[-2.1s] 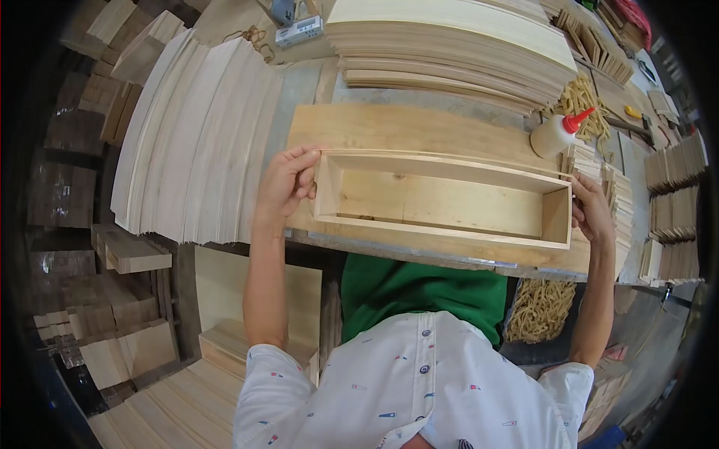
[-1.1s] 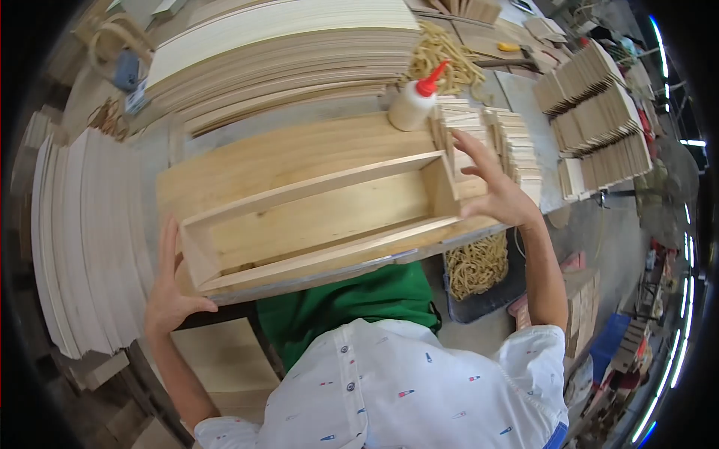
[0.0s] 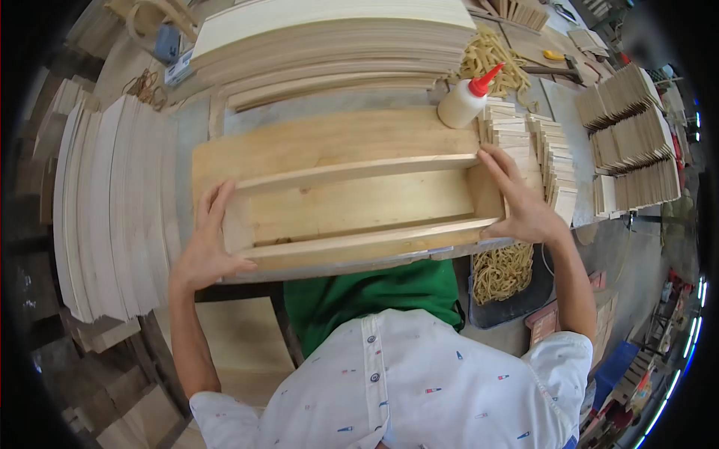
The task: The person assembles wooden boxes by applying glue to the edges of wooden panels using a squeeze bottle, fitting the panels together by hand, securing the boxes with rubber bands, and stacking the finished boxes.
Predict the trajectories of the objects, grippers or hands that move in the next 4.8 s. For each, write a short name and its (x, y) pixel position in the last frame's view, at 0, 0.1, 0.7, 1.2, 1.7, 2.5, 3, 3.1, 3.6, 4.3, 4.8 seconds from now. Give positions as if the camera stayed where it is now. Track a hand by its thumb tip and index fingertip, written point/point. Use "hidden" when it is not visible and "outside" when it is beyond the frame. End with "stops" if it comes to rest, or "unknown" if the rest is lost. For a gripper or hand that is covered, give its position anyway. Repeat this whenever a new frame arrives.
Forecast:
long open wooden box: (362, 207) (364, 206) (362, 206) (361, 205) (363, 205) (357, 205) (352, 212) (353, 213) (371, 211) (388, 205) (341, 213)
left hand: (251, 270)/(232, 183) (257, 270)/(233, 178) (279, 268)/(270, 174) (310, 254)/(313, 166) (376, 274)/(357, 202) (268, 254)/(268, 174) (270, 260)/(270, 177) (269, 259)/(271, 179) (251, 246)/(219, 179) (237, 224)/(227, 186) (207, 250)/(215, 224)
right hand: (485, 236)/(482, 152) (489, 235)/(483, 147) (475, 236)/(462, 152) (442, 232)/(418, 155) (441, 235)/(418, 156) (468, 228)/(449, 152) (466, 230)/(445, 154) (465, 230)/(444, 157) (499, 183)/(509, 134) (494, 163)/(490, 164) (497, 161)/(490, 158)

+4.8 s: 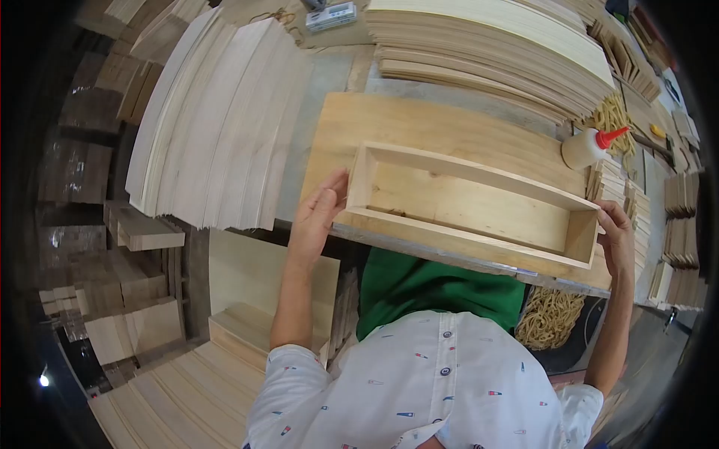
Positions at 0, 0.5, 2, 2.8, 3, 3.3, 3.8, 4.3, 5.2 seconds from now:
long open wooden box: (472, 204) (473, 204) (489, 214) (476, 209) (499, 213) (531, 239) (544, 230) (541, 242) (483, 186)
left hand: (328, 189)/(340, 169) (344, 219)/(353, 178) (339, 218)/(333, 181) (341, 219)/(361, 178) (347, 223)/(355, 179) (436, 256)/(461, 214) (553, 267)/(563, 255) (557, 272)/(573, 261) (530, 281)/(530, 258)
right hand: (600, 210)/(594, 206) (600, 210)/(594, 206) (607, 244)/(605, 230) (345, 208)/(356, 197) (353, 232)/(364, 221) (592, 217)/(593, 211) (590, 252)/(594, 230) unknown

